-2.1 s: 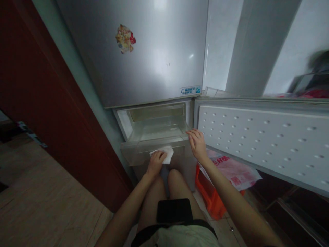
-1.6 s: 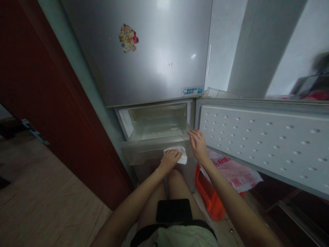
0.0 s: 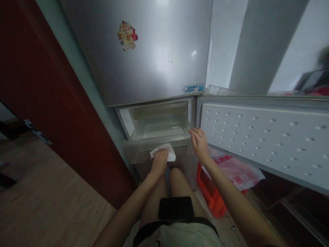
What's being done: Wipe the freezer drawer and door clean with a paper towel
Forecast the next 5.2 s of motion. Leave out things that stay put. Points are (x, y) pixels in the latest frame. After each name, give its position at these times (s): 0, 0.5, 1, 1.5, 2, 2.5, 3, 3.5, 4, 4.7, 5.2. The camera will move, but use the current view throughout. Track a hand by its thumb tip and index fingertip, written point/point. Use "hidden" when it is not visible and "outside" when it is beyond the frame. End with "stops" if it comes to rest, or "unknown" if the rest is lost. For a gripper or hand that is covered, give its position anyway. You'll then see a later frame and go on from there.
white paper towel: (164, 152) (173, 153) (155, 152) (177, 149) (154, 151) (172, 149) (174, 162) (156, 167) (143, 165) (148, 160) (152, 158)
left hand: (164, 156)/(167, 154) (173, 155)/(176, 154) (155, 155)/(159, 153) (178, 152)/(179, 151) (151, 156)/(157, 155) (171, 153)/(176, 154) (174, 164)/(177, 165) (148, 175)/(155, 170) (137, 170)/(141, 169) (143, 165)/(146, 164) (147, 162)/(149, 161)
right hand: (192, 135)/(187, 131) (192, 136)/(187, 131) (192, 135)/(187, 131) (192, 136)/(187, 131) (192, 136)/(187, 131) (192, 136)/(188, 131) (192, 136)/(188, 131) (195, 143)/(192, 133) (189, 159)/(197, 147) (186, 156)/(192, 145) (187, 148)/(194, 137)

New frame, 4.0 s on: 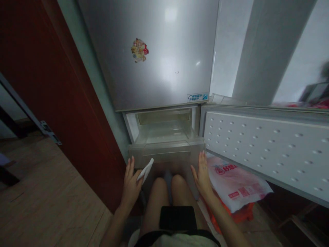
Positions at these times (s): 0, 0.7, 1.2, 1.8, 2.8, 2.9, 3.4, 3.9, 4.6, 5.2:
white paper towel: (146, 170) (152, 166) (155, 164) (154, 155) (153, 149) (153, 148) (154, 148) (153, 147) (172, 142) (208, 114)
clear plastic freezer drawer: (165, 142) (165, 141) (166, 137) (165, 133) (165, 129) (166, 128) (164, 127) stops
left hand: (141, 175)/(144, 174) (146, 171)/(149, 169) (150, 167)/(152, 167) (151, 156)/(152, 156) (153, 146)/(152, 145) (153, 146)/(153, 145) (153, 144)/(153, 142) (152, 143)/(152, 141) (172, 139)/(171, 143) (205, 124)/(211, 111)
right hand: (192, 167)/(201, 154) (189, 163)/(196, 152) (190, 155)/(198, 144) (187, 149)/(190, 138) (181, 139)/(187, 129) (179, 137)/(187, 128) (176, 134)/(186, 126) (176, 135)/(185, 126) unknown

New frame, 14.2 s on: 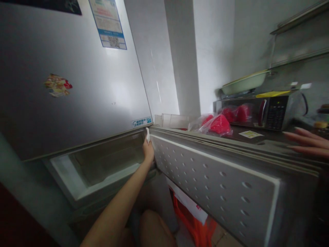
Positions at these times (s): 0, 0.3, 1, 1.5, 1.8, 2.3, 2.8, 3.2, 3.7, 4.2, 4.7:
white paper towel: (148, 136) (161, 135) (256, 187) (153, 139) (153, 138) (244, 184) (256, 219) (271, 204) outside outside (167, 187)
freezer door with dimpled white lining: hidden (211, 180) (200, 176) (204, 183) (203, 181) (190, 171) (192, 168) (193, 168) (195, 169) (196, 171) (197, 174)
left hand: (151, 141)/(150, 134) (164, 144)/(166, 128) (254, 202)/(279, 186) (157, 147)/(156, 133) (156, 146)/(156, 133) (242, 197)/(270, 187) (261, 240)/(290, 243) (276, 230)/(314, 227) outside outside (168, 194)/(170, 182)

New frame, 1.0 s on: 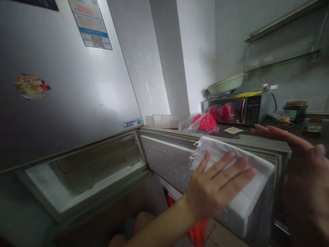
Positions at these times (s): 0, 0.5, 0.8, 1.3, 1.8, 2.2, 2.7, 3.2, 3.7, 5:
white paper towel: (234, 175) (144, 140) (144, 139) (224, 173) (237, 203) (247, 189) (244, 237) (239, 239) (161, 187) (197, 218)
freezer door with dimpled white lining: (189, 171) (192, 177) (192, 175) (179, 167) (181, 165) (182, 164) (184, 166) (185, 168) stops
left hand: (232, 188)/(251, 172) (148, 148)/(147, 134) (148, 147)/(147, 134) (223, 186)/(244, 173) (241, 221)/(262, 219) (250, 210)/(277, 202) outside outside (162, 194)/(164, 181) (195, 210)/(194, 200)
right hand: (324, 144)/(272, 131) (310, 143)/(270, 131) (296, 146)/(273, 129) (317, 146)/(270, 130) (319, 143)/(270, 130) (322, 144)/(270, 131) (312, 140)/(267, 129) (307, 139)/(268, 136) (314, 144)/(267, 139) (297, 145)/(268, 139)

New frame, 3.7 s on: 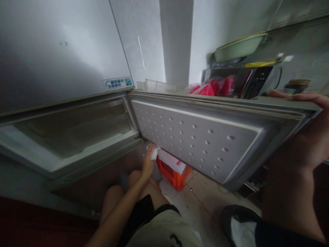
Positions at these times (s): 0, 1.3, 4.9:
white paper towel: (153, 152) (185, 175) (137, 121)
left hand: (153, 158)/(156, 148) (184, 170)/(184, 162) (140, 124)/(140, 119)

